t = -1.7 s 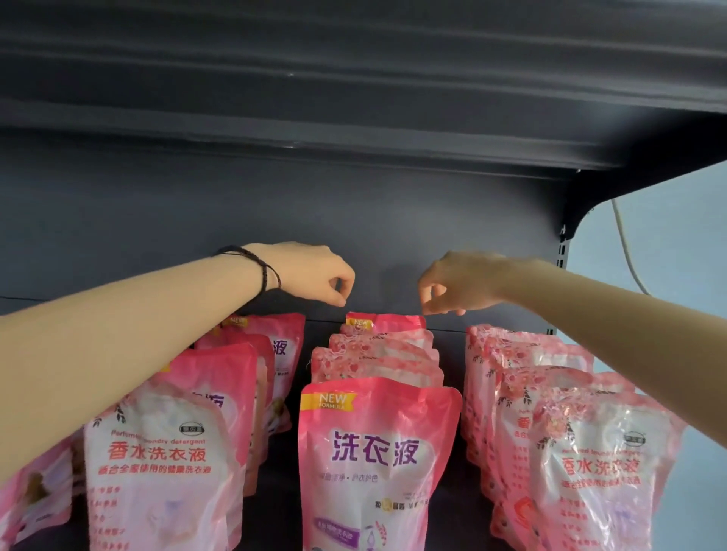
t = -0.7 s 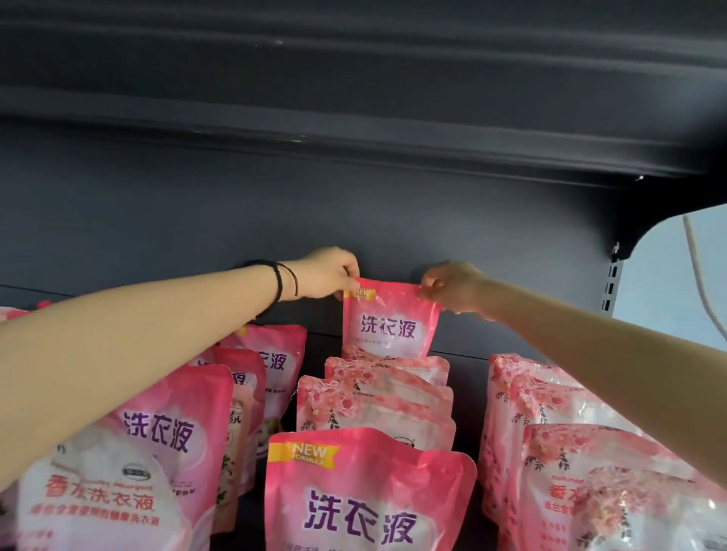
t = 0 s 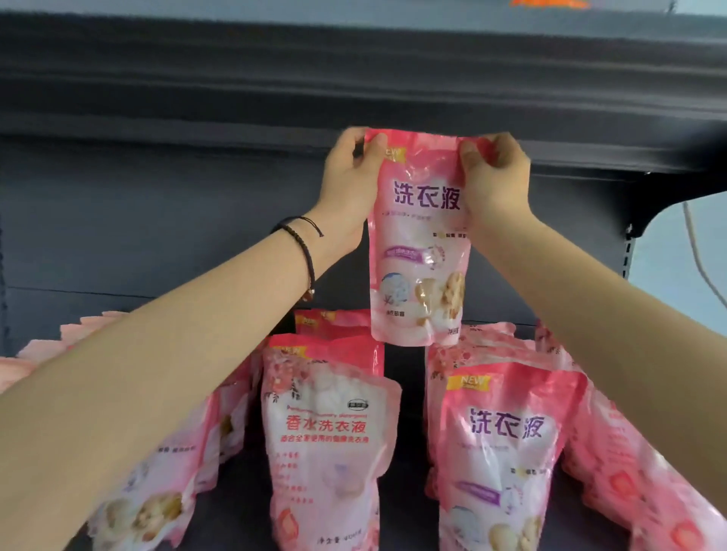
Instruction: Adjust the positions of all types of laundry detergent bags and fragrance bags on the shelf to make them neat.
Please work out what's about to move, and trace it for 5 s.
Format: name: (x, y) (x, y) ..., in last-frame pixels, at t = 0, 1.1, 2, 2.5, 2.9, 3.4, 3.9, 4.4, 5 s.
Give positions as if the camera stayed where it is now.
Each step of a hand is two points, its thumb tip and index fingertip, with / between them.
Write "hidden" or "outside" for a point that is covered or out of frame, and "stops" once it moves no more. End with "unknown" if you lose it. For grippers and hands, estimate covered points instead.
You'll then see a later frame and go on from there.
pink laundry detergent pouch: (420, 236) (317, 486) (319, 500) (327, 473) (328, 442) (330, 445) (326, 446) (323, 453) (323, 453)
floral perfumed detergent pouch: (327, 454) (327, 454) (327, 454) (327, 454) (327, 454) (327, 454) (327, 454) (327, 454) (335, 341)
left hand: (380, 143)/(387, 145) (269, 346)/(292, 377) (318, 518)/(278, 435) outside/(263, 444) (323, 528)/(292, 433) (309, 539)/(287, 433) outside/(282, 442) (288, 393)/(289, 375) (306, 339)/(307, 340)
right hand: (468, 148)/(467, 152) (393, 356)/(390, 373) outside/(339, 505) outside/(330, 483) (317, 544)/(335, 446) outside/(336, 458) outside/(330, 462) (366, 438)/(362, 441) (381, 346)/(381, 359)

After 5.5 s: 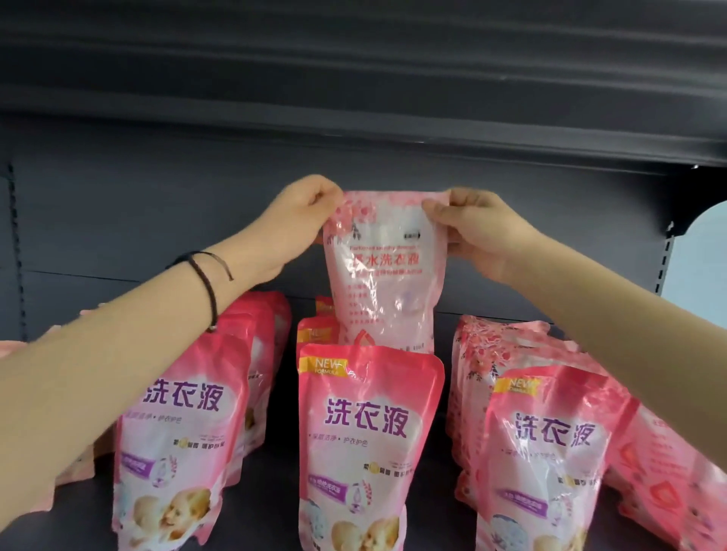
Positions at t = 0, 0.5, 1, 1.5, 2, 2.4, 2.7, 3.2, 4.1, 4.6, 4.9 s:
floral perfumed detergent pouch: (386, 273) (451, 211) (646, 488) (592, 505) (571, 498) (554, 471) (535, 453) stops
pink laundry detergent pouch: (548, 466) (548, 466) (548, 466) (548, 466) (548, 466) (548, 466) (548, 466) (548, 466) (522, 353) (519, 341) (518, 278)
left hand: (341, 196)/(351, 208) (408, 150)/(419, 157) (591, 394)/(544, 421) (552, 497)/(487, 437) (568, 519)/(525, 480) (550, 491)/(503, 428) (530, 510)/(490, 422) (540, 512)/(547, 448) (495, 334)/(477, 330) (501, 327)/(471, 323) (504, 195)/(498, 204)
right hand: (422, 210)/(420, 216) (530, 97)/(516, 112) (703, 432)/(645, 441) (634, 462)/(606, 508) outside/(639, 493) outside/(575, 463) outside/(559, 447) (610, 504)/(574, 466) (543, 342)/(551, 346) (549, 331)/(562, 336) (557, 202)/(557, 202)

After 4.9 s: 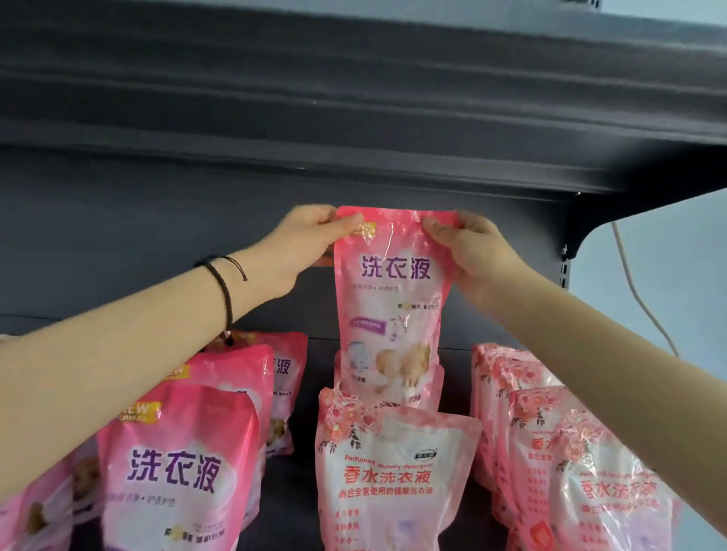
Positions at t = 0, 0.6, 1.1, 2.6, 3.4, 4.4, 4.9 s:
pink laundry detergent pouch: (392, 304) (360, 266) (116, 246) (188, 532) (173, 518) (131, 530) (162, 502)
left hand: (361, 220)/(364, 229) (300, 192)/(327, 207) (51, 150)/(104, 160) (161, 544)/(204, 548) outside/(93, 480) outside/(35, 508) outside/(51, 494)
right hand: (420, 227)/(420, 227) (423, 152)/(409, 164) (226, 170)/(170, 195) outside/(258, 502) outside/(201, 492) outside/(215, 478) outside/(140, 504)

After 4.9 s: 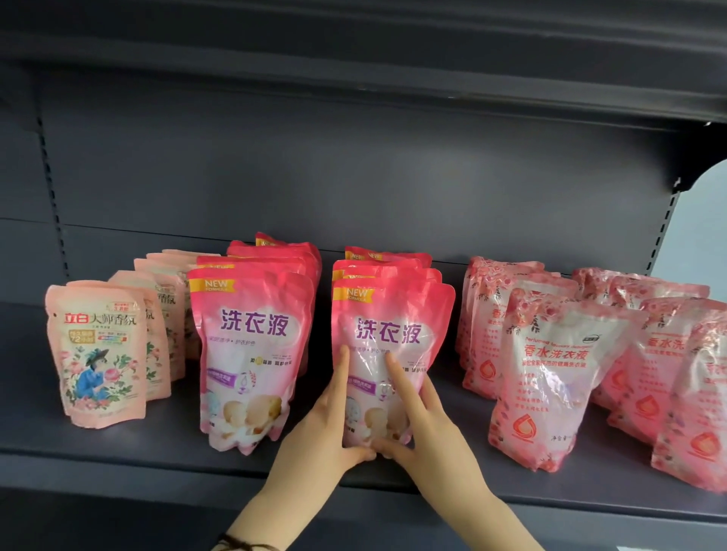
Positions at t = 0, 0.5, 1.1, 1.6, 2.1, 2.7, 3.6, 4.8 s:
pink laundry detergent pouch: (248, 356) (248, 356) (248, 356) (238, 356) (246, 358) (225, 355) (250, 342) (257, 348)
left hand: (381, 448)/(331, 349) (373, 445)/(337, 349) (303, 423)/(261, 415) (203, 319)/(179, 323) (214, 276)/(212, 276) (190, 291)/(191, 240) (234, 404)/(217, 334) (230, 406)/(206, 339)
right hand: (373, 446)/(386, 360) (387, 439)/(392, 363) (350, 405)/(367, 394) (281, 318)/(331, 332) (312, 281)/(321, 283) (302, 280)/(303, 279) (228, 393)/(247, 324) (280, 408)/(255, 337)

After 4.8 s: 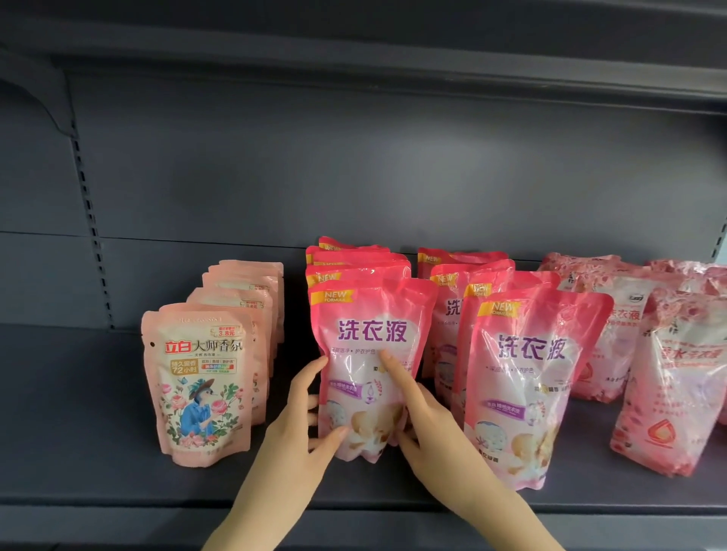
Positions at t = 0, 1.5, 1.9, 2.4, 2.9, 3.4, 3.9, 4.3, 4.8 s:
pink laundry detergent pouch: (368, 366) (360, 342) stops
pink laundry detergent pouch: (452, 307) (475, 271) (481, 271) (497, 272) (502, 271) stops
left hand: (351, 431)/(330, 362) (459, 272)/(452, 265) (456, 265)/(462, 262) (467, 271)/(471, 270) (443, 260)/(449, 250) (447, 252)/(440, 255) (462, 259)/(457, 259) (436, 265)/(440, 261) (446, 256)/(441, 250)
right hand: (398, 429)/(380, 356) (511, 266)/(504, 264) (514, 272)/(519, 270) (524, 267)/(531, 271) (493, 258)/(498, 253) (494, 260)/(515, 256) (507, 264)/(518, 264) (504, 264)/(517, 266) (504, 252)/(508, 248)

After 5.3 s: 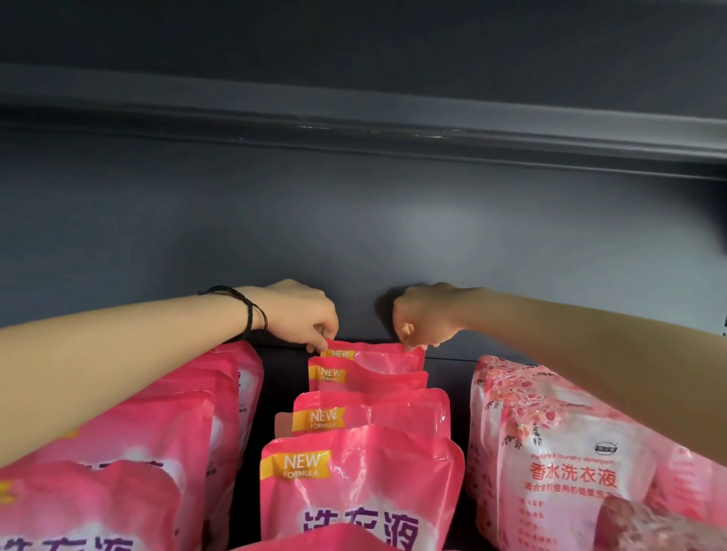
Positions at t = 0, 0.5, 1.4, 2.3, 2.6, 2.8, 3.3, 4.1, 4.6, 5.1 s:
pink laundry detergent pouch: (373, 353) (362, 354) (397, 366) (397, 366) (397, 366) (397, 366) hidden hidden hidden hidden
small peach fragrance pouch: (284, 424) (284, 424) (279, 443) (336, 378) (331, 339) (335, 308) (159, 226) hidden outside outside
left hand: (327, 347)/(318, 347) (312, 347)/(297, 342) (298, 429)/(293, 417) (316, 334)/(310, 341) (300, 279)/(303, 286) (300, 237)/(300, 242) (15, 50)/(98, 74) unknown
right hand: (408, 344)/(417, 350) (398, 347)/(409, 351) (377, 380)/(386, 383) (381, 358)/(388, 360) (366, 280)/(371, 287) (378, 231)/(378, 237) (182, 8)/(190, 66) outside outside outside

